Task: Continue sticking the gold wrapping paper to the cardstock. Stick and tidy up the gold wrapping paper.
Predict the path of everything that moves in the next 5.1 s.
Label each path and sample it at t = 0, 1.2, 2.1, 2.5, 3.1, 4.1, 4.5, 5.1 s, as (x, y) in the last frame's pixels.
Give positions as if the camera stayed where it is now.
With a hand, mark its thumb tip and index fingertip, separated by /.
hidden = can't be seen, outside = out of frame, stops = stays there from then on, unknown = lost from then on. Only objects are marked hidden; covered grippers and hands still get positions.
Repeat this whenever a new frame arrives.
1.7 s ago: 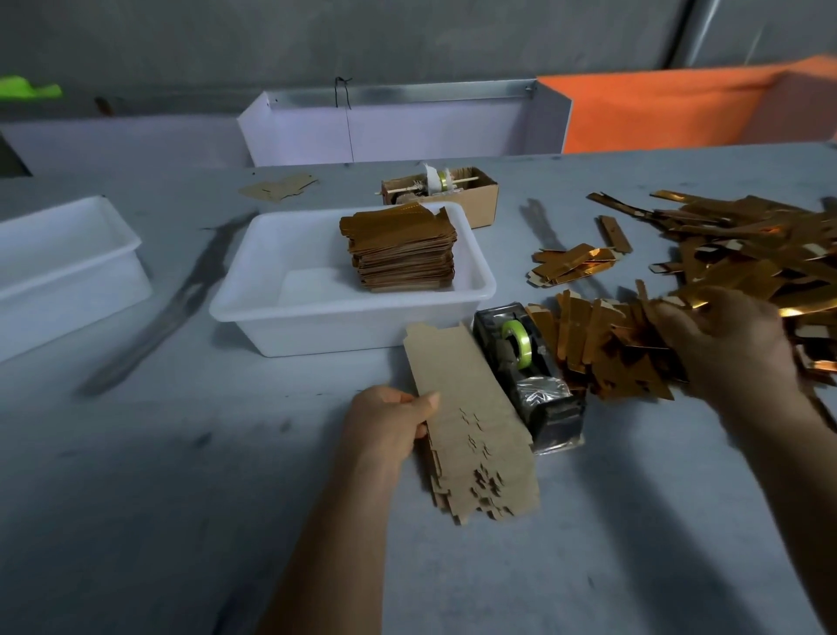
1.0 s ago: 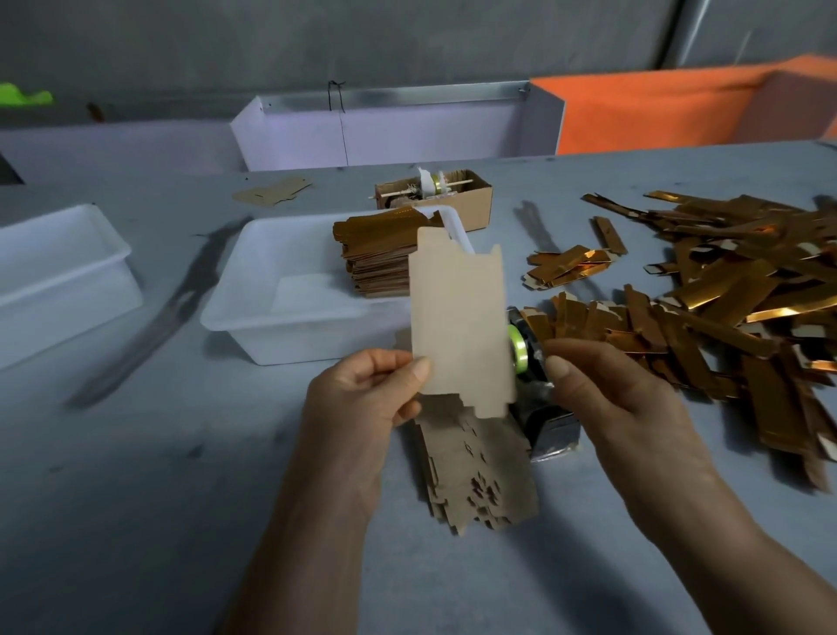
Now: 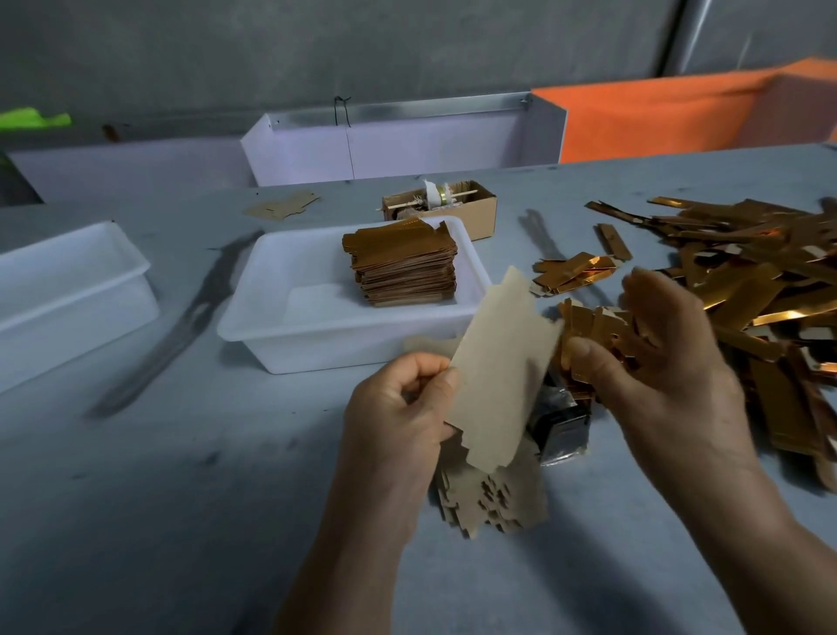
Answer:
gold foil cardstock box blank: (504, 369) (476, 403) (496, 422) (519, 439) (526, 437) (493, 421) (501, 426) (520, 426)
left hand: (454, 367)/(472, 366) (485, 387)/(478, 372) (501, 395)/(515, 401) (505, 412)/(494, 404) (511, 414)/(518, 403) (477, 409)/(484, 408) (483, 418)/(488, 417) (503, 420)/(511, 421)
right hand: (573, 340)/(633, 258) (520, 384)/(514, 394) (508, 412)/(513, 386) (526, 416)/(502, 403) (513, 409)/(507, 404) (576, 352)/(573, 370) (545, 395)/(545, 409) (565, 389)/(565, 413)

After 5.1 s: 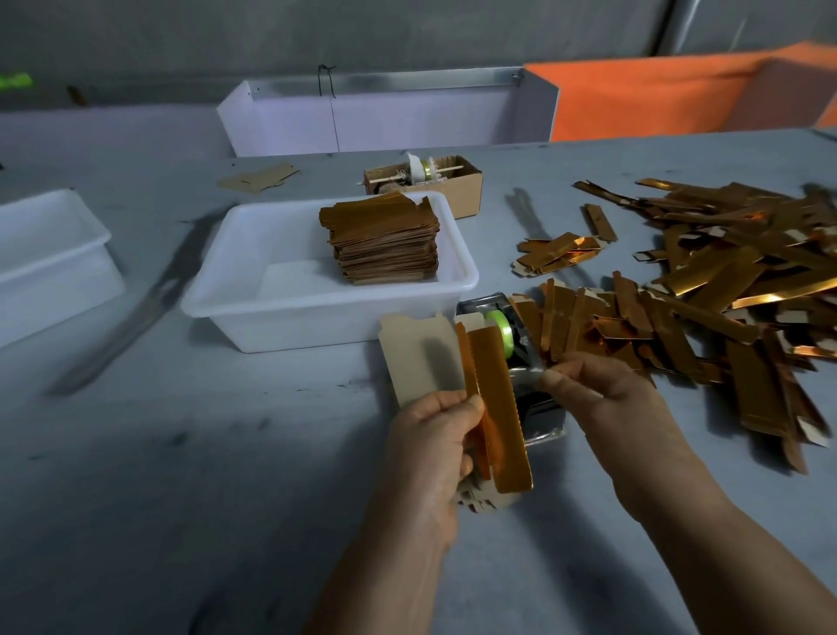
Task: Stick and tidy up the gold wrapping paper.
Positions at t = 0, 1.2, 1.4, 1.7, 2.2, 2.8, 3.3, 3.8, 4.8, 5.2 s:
gold foil cardstock box blank: (494, 406) (541, 405) (541, 407) (536, 401) (542, 407) (547, 383) (539, 390) (537, 420) (584, 353) (604, 325)
gold foil cardstock box blank: (421, 359) (421, 359) (421, 359) (421, 359) (421, 359) (421, 359) (421, 359) (421, 359) (429, 370) (413, 344)
left hand: (478, 400)/(486, 401) (526, 383)/(530, 382) (527, 397)/(528, 391) (526, 391)/(532, 388) (529, 392)/(542, 394) (518, 395)/(532, 403) (506, 402)/(518, 403) (511, 418)/(519, 420) (420, 402)/(407, 412) (384, 358)/(401, 370)
right hand: (542, 369)/(541, 393) (587, 401)/(579, 405) (615, 402)/(580, 399) (568, 402)/(523, 386) (527, 392)/(550, 358) (508, 403)/(555, 364) (513, 403)/(521, 389) (530, 414)/(517, 384) (539, 346)/(549, 315) (514, 355)/(508, 329)

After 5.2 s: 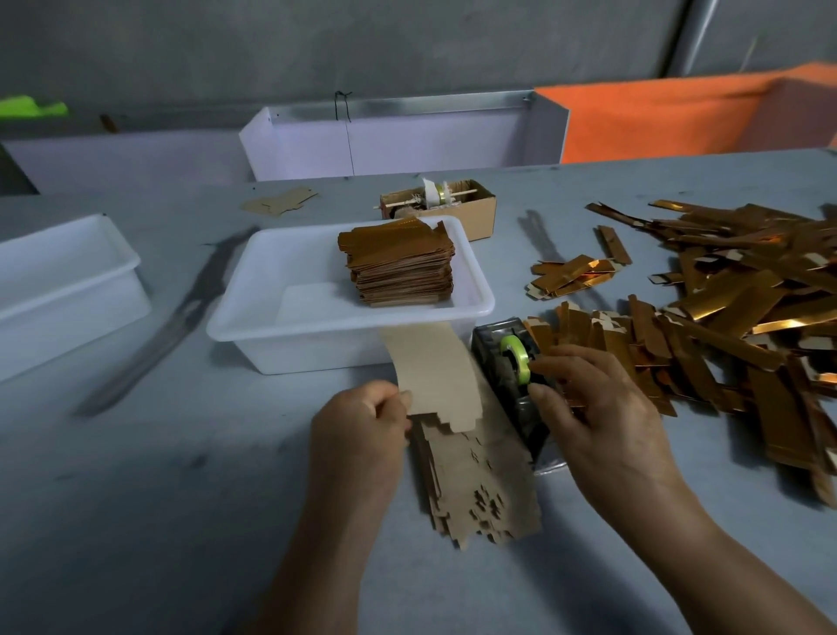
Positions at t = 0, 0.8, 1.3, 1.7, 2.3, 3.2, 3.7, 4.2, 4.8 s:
gold foil cardstock box blank: (434, 374) (517, 362) (530, 406) (546, 409) (521, 447) (483, 434) (494, 432) (505, 421) (534, 458)
left hand: (403, 385)/(420, 398) (474, 387)/(484, 383) (484, 401)/(492, 389) (492, 431)/(490, 382) (480, 387)/(474, 346) (493, 414)/(482, 392) (507, 411)/(492, 390) (522, 402)/(543, 416) (518, 423)/(509, 416)
right hand: (532, 384)/(525, 358) (560, 412)/(539, 407) (547, 422)/(518, 382) (545, 430)/(520, 391) (523, 385)/(514, 393) (533, 428)/(515, 413) (520, 442)/(533, 430) (534, 436)/(526, 391) (542, 412)/(512, 407)

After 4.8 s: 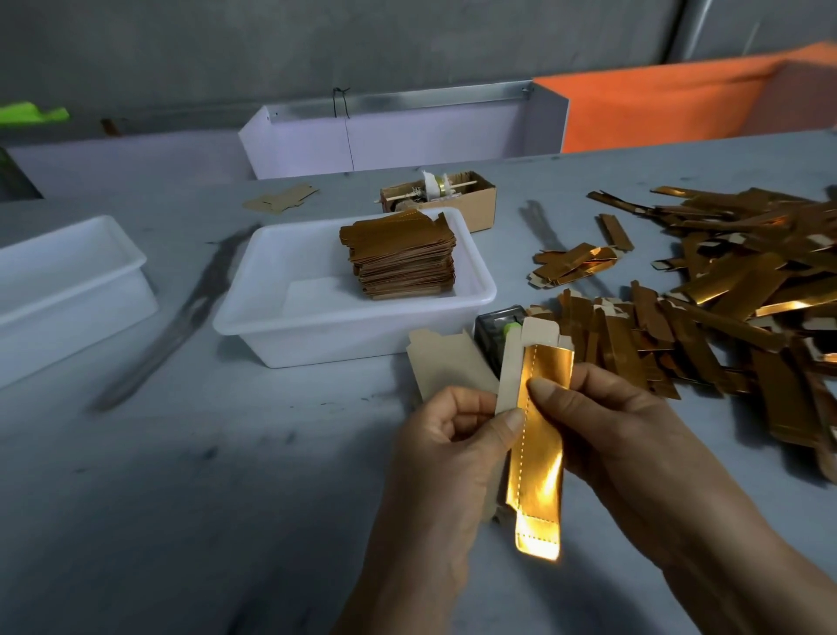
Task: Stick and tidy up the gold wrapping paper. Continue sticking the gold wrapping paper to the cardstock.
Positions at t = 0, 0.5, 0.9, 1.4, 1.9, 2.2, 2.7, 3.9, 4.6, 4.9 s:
gold foil cardstock box blank: (536, 435) (537, 387) (548, 432) (496, 430) (549, 410) (548, 415) (574, 417) (573, 446) (579, 420) (578, 455)
left hand: (521, 404)/(512, 398) (515, 461)/(507, 415) (522, 437)/(510, 424) (475, 417)/(484, 427) (522, 400)/(534, 414) (523, 402)/(534, 413) (548, 397)/(558, 407) (552, 404)/(567, 421) (539, 412)/(560, 425) (542, 427)/(558, 435)
right hand: (544, 392)/(514, 390) (532, 389)/(509, 384) (545, 406)/(525, 415) (576, 372)/(570, 382) (550, 390)/(543, 402) (568, 387)/(559, 402) (571, 418)/(564, 416) (556, 412)/(569, 355) (562, 441)/(583, 391) (551, 434)/(554, 398)

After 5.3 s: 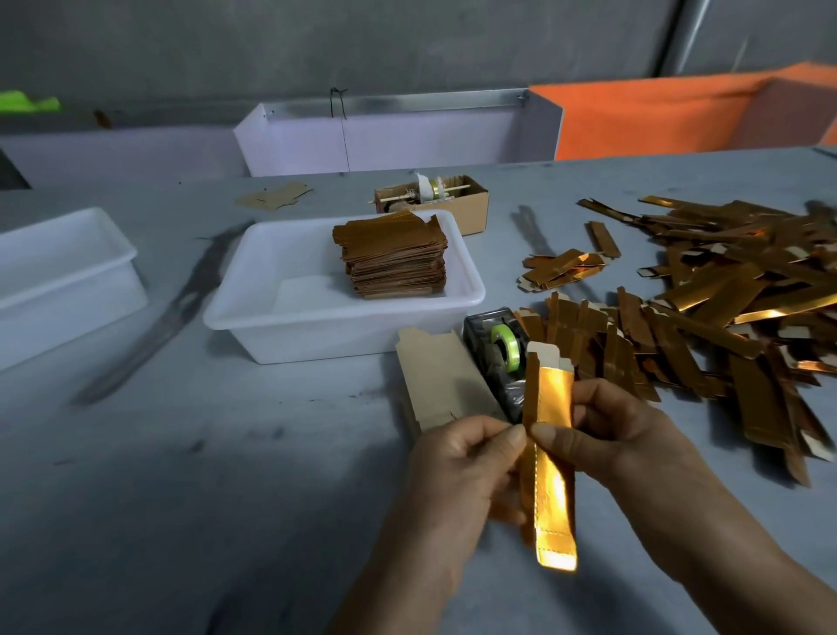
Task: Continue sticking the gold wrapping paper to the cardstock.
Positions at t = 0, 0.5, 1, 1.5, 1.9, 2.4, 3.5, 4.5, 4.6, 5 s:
gold foil cardstock box blank: (551, 453) (652, 339) (646, 362) (657, 372) stops
stack of tan cardstock blanks: (445, 386) (467, 424) (481, 418) (414, 400) (416, 407) (427, 402) (420, 405) (419, 415) (419, 415) (430, 414)
left hand: (521, 424)/(538, 450) (461, 432)/(429, 431) (480, 434)/(459, 423) (392, 407)/(420, 381) (398, 403)/(412, 383) (440, 445)/(381, 361) (390, 418)/(350, 384) (391, 401)/(366, 359) (389, 399)/(366, 355) (402, 392)/(376, 352)
right hand: (537, 432)/(536, 407) (640, 316)/(654, 308) (633, 344)/(638, 349) (631, 330)/(667, 298) (429, 396)/(394, 321) (413, 407)/(390, 330) (389, 379)/(410, 374) (423, 382)/(470, 373) (424, 383)/(467, 347) (482, 371)/(520, 319)

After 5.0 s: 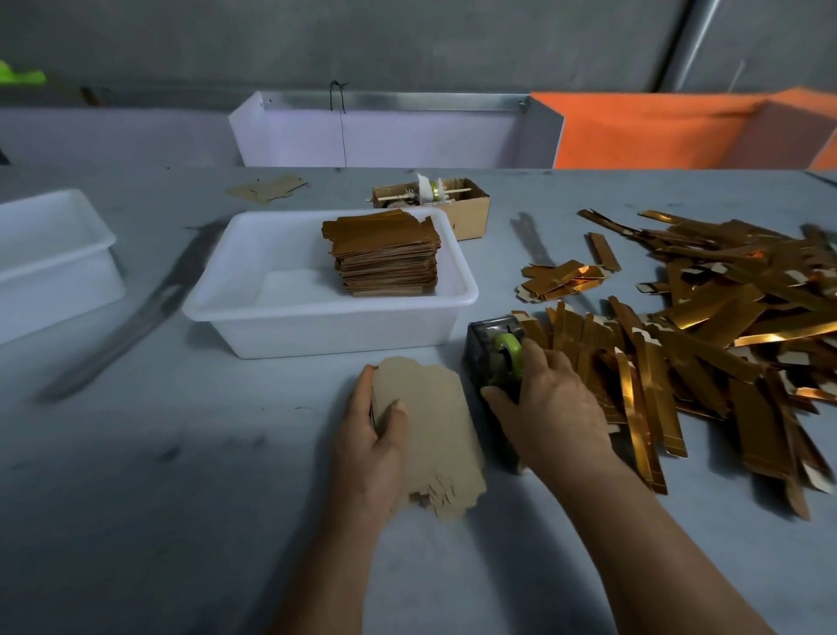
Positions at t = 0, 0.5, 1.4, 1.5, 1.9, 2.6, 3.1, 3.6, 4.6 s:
gold foil cardstock box blank: hidden hidden (421, 433) (420, 435) (406, 440) (456, 406) (451, 411) (452, 412) (486, 463)
stack of tan cardstock blanks: (426, 435) (444, 420) (449, 508) stops
black tape dispenser with green roll: (504, 373) (517, 364) (513, 378) (514, 378) (524, 375) stops
left hand: (394, 403)/(368, 359) (395, 406)/(365, 361) (405, 407)/(377, 403) (399, 406)/(379, 407) (368, 394)/(370, 397) (471, 413)/(459, 379) (463, 397)/(457, 384) (470, 401)/(454, 384) (482, 427)/(473, 423)
right hand: (480, 384)/(522, 332) (470, 397)/(513, 339) (476, 394)/(517, 340) (471, 396)/(518, 341) (466, 390)/(516, 340) (500, 390)/(482, 390) (494, 398)/(486, 401) (483, 418)/(486, 416) (492, 425)/(471, 396)

